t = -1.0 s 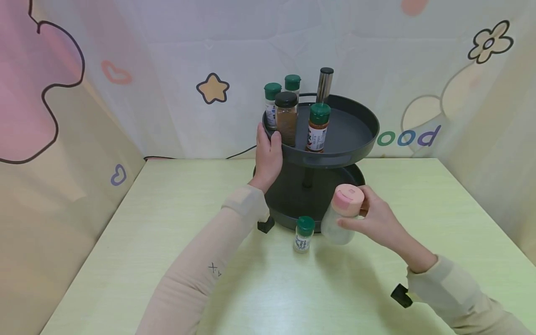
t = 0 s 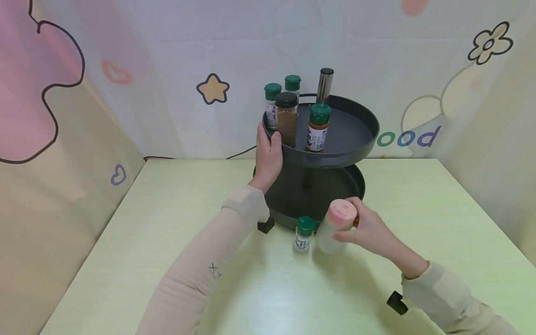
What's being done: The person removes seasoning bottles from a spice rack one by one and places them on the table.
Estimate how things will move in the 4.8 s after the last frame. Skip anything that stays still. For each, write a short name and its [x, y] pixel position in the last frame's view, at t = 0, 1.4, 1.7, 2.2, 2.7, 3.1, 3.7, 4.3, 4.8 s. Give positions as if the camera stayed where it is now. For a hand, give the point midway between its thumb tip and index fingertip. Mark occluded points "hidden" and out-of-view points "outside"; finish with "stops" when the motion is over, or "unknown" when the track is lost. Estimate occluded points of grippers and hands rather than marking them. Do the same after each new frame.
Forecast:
clear glass jar with pink lid: [336, 227] [330, 236] stops
right hand: [333, 216] [328, 226] [328, 227] [327, 228] [327, 228] [327, 227] [329, 224] [330, 221] [331, 214]

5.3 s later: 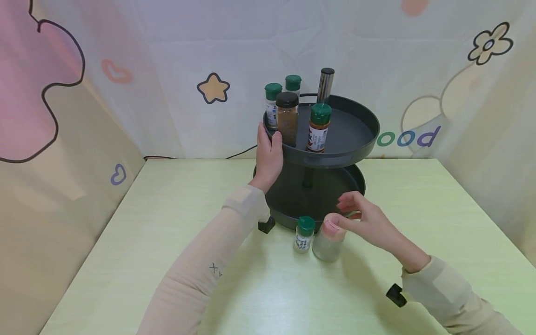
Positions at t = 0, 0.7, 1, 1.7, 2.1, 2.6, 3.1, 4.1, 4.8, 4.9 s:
right hand: [333, 207] [342, 189] [345, 180] [349, 160] [349, 148] [344, 141] [335, 135] [325, 126] [317, 123] [317, 124]

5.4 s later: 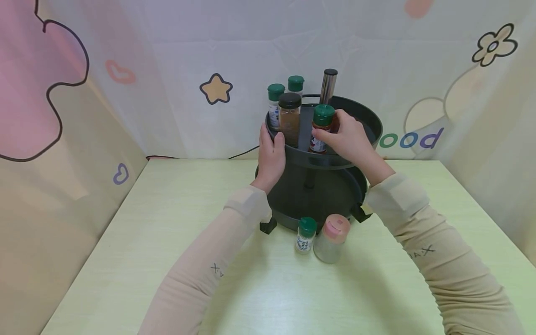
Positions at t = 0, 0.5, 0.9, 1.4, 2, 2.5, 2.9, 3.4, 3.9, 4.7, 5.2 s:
red spice bottle with green cap: [321, 129] [321, 129] [323, 130] [326, 127] [331, 123] [335, 122] [340, 119] [351, 121] [355, 128] [364, 139] [368, 148]
right hand: [318, 128] [318, 129] [319, 129] [323, 124] [327, 119] [329, 116] [334, 114] [343, 116] [347, 123] [355, 133] [361, 142]

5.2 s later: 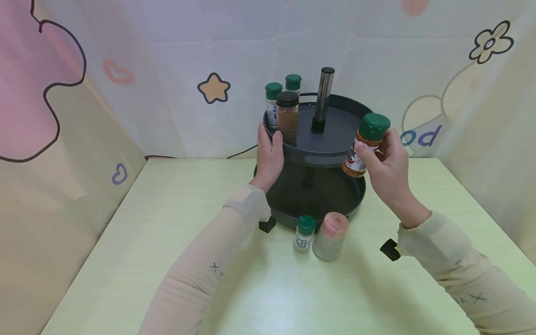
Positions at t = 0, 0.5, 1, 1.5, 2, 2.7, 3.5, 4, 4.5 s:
red spice bottle with green cap: [365, 146] [367, 153] [371, 160] [375, 168] [376, 179] [372, 194] [366, 207] [364, 213] [361, 220]
right hand: [358, 140] [360, 146] [363, 152] [367, 159] [367, 169] [363, 184] [357, 198] [356, 206] [353, 214]

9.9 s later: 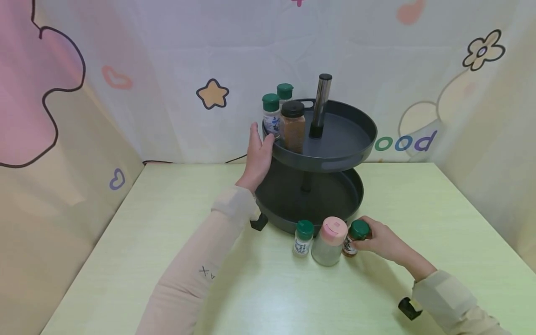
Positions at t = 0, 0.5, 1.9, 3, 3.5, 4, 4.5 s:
left hand: [265, 130] [268, 132] [259, 132] [264, 131] [271, 134] [276, 135] [272, 132]

